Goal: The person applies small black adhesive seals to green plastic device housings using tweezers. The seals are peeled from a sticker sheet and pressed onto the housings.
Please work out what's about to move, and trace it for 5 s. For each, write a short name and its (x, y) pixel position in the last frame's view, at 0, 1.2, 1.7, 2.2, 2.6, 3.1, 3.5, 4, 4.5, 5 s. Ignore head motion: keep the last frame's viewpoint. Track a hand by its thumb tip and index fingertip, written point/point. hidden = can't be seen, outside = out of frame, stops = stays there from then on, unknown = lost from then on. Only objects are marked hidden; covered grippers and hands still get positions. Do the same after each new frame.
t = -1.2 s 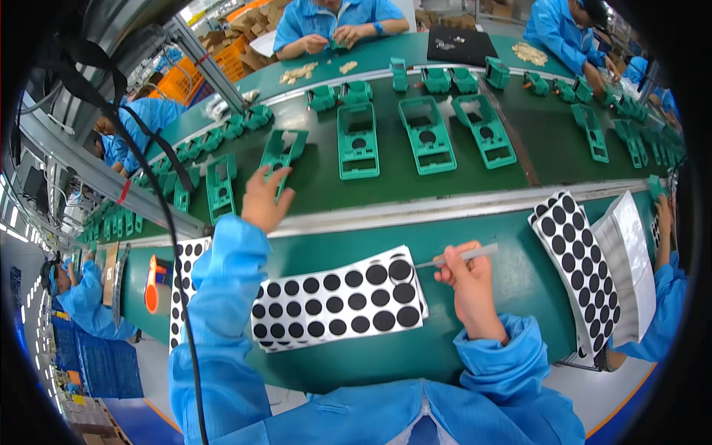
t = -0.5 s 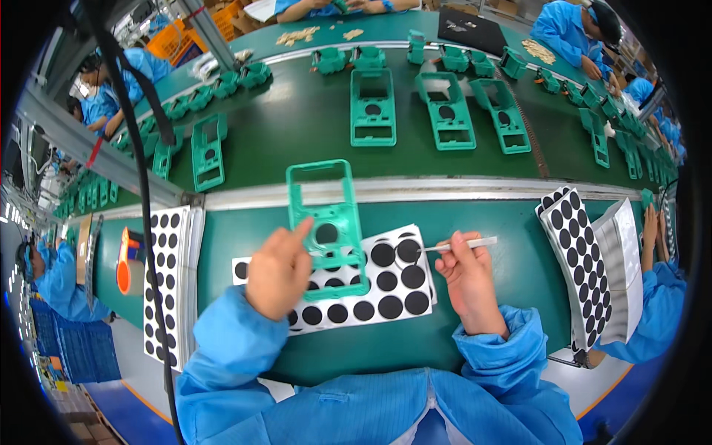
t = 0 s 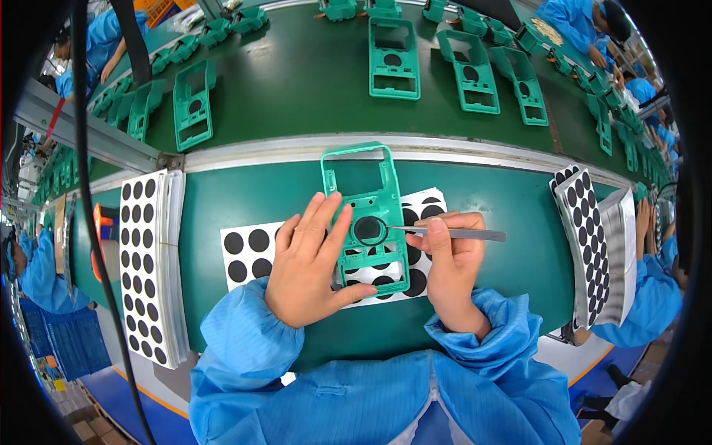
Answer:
green plastic device housing: (365, 219) hidden (350, 216) (349, 216) (347, 218) (364, 208) (414, 235) (326, 127) (320, 69) (320, 62)
metal tweezers: (449, 233) (434, 237) (432, 237) (429, 237) (425, 240) (427, 221) (428, 209) (429, 195) (413, 200) (439, 220)
round black adhesive seal: (369, 229) (353, 225) (351, 225) (348, 223) (347, 226) (366, 221) hidden hidden hidden (320, 64)
right hand: (435, 223)/(442, 223) (417, 232)/(430, 228) (411, 232)/(425, 227) (405, 234)/(420, 228) (400, 235)/(414, 230) (381, 256)/(386, 236) (400, 224)/(400, 228) (423, 179)/(418, 187) (393, 189)/(393, 198) (422, 212)/(431, 212)

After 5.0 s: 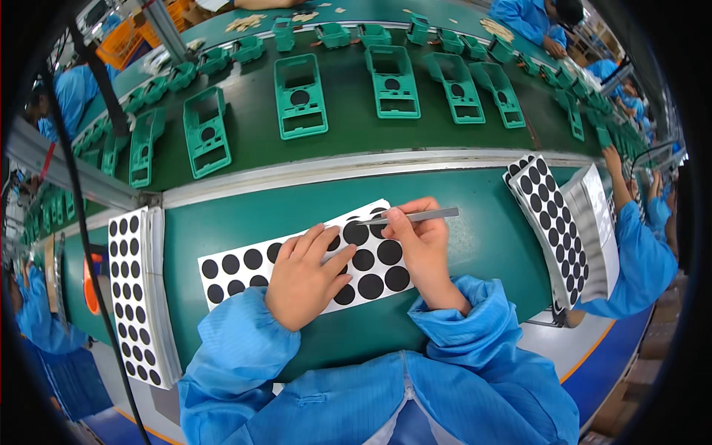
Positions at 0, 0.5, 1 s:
left hand: (344, 278)/(353, 250) (363, 275)/(368, 239) (362, 269)/(365, 236)

